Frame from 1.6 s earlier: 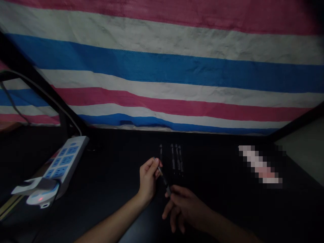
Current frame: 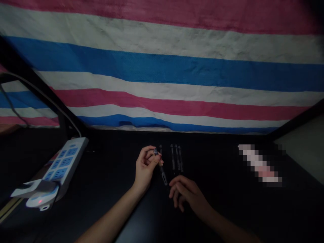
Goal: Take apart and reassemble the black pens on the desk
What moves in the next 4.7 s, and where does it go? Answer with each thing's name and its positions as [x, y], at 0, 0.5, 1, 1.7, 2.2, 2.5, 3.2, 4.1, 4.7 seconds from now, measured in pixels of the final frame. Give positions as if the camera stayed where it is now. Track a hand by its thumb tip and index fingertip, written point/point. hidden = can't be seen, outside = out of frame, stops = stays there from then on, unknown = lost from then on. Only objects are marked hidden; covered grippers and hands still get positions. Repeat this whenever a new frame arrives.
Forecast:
black pen: [161, 169] [161, 169] [156, 165] [160, 162] [162, 158] [163, 157] stops
black pen: [161, 152] [161, 152] [161, 152] [166, 160] [164, 160] [165, 158] stops
black pen: [173, 159] [173, 159] [173, 159] [173, 159] [174, 161] [175, 162] [166, 171] [166, 179] [165, 180]
left hand: [160, 155]/[154, 148] [159, 154]/[153, 146] [156, 150]/[152, 144] [163, 183]/[168, 156] [162, 175]/[170, 165] [162, 174]/[170, 165] [162, 152]/[166, 161] [163, 159]/[166, 171] [162, 159]/[165, 172]
right hand: [175, 182]/[170, 187] [175, 180]/[171, 186] [174, 181]/[171, 186] [179, 181]/[168, 175] [177, 179]/[169, 181] [181, 178]/[172, 176] [173, 190]/[172, 181] [170, 199]/[171, 210] [170, 198]/[163, 207]

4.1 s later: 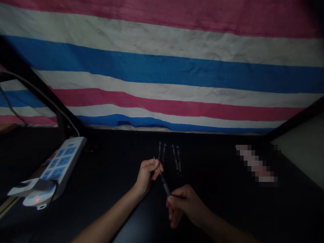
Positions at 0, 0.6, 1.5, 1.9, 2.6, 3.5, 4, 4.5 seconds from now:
left hand: [160, 158]/[164, 170] [159, 159]/[162, 172] [159, 159]/[163, 172] [158, 158]/[161, 171] [157, 157]/[160, 169] [156, 156]/[160, 168] [144, 147]/[149, 157] [157, 159]/[161, 171]
right hand: [167, 198]/[167, 210] [167, 197]/[160, 207] [166, 195]/[167, 199] [168, 190]/[164, 200] [168, 192]/[166, 198] [170, 184]/[162, 202] [167, 205]/[171, 202] [166, 200]/[171, 199]

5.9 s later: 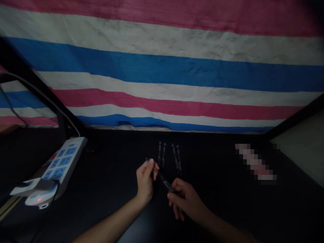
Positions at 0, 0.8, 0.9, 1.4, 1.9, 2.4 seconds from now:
black pen: [161, 177] [162, 179] [163, 180] [164, 172] [161, 169] [158, 166]
left hand: [153, 158]/[158, 169] [155, 161]/[161, 171] [155, 161]/[161, 172] [163, 160]/[160, 148] [161, 157]/[156, 145] [159, 154]/[154, 143]
right hand: [166, 192]/[169, 192] [168, 188]/[168, 200] [170, 188]/[169, 202] [173, 178]/[169, 186] stops

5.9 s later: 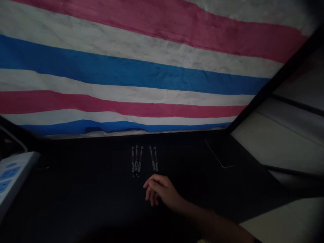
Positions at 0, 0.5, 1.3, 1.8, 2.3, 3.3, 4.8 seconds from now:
black pen: [152, 161] [152, 161] [152, 161] [151, 159] [150, 163] [133, 192] [132, 186]
right hand: [148, 179]/[145, 187] [149, 179]/[145, 186] [155, 173]/[149, 168] [155, 174]/[149, 176] [162, 169]/[160, 168] [139, 206]/[144, 212] [142, 196]/[142, 204]

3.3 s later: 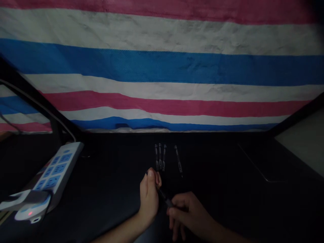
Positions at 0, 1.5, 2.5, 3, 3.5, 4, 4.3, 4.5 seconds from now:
black pen: [162, 194] [160, 187] [161, 188] [160, 188] [156, 184] [161, 185] stops
left hand: [151, 169]/[157, 184] [151, 167]/[155, 174] [155, 166]/[157, 176] [152, 165]/[155, 175] [139, 156]/[143, 163] [151, 166]/[155, 176] stops
right hand: [166, 209]/[171, 216] [169, 199]/[168, 206] [169, 212]/[174, 203] [168, 209]/[171, 210] [169, 216]/[174, 208] [169, 202]/[175, 200] [171, 194]/[170, 205] [170, 197]/[168, 198]

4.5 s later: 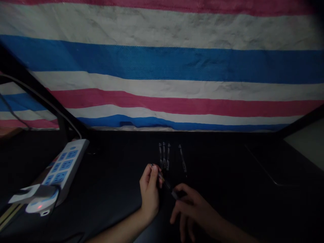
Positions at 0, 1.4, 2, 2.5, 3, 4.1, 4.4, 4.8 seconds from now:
black pen: [168, 185] [167, 183] [170, 176] [164, 173] [163, 173] [158, 160] [160, 160] [160, 161]
left hand: [156, 165]/[161, 174] [154, 167]/[159, 171] [167, 165]/[164, 153] [162, 158]/[156, 148] [161, 158]/[156, 148] [156, 156]/[157, 149] [157, 159]/[159, 154] [158, 159]/[160, 154]
right hand: [175, 197]/[173, 197] [175, 199]/[179, 209] [178, 190]/[173, 197] [178, 187]/[173, 192] [178, 187]/[173, 193] [178, 186]/[173, 190] [180, 184]/[176, 187] [188, 179]/[180, 169]

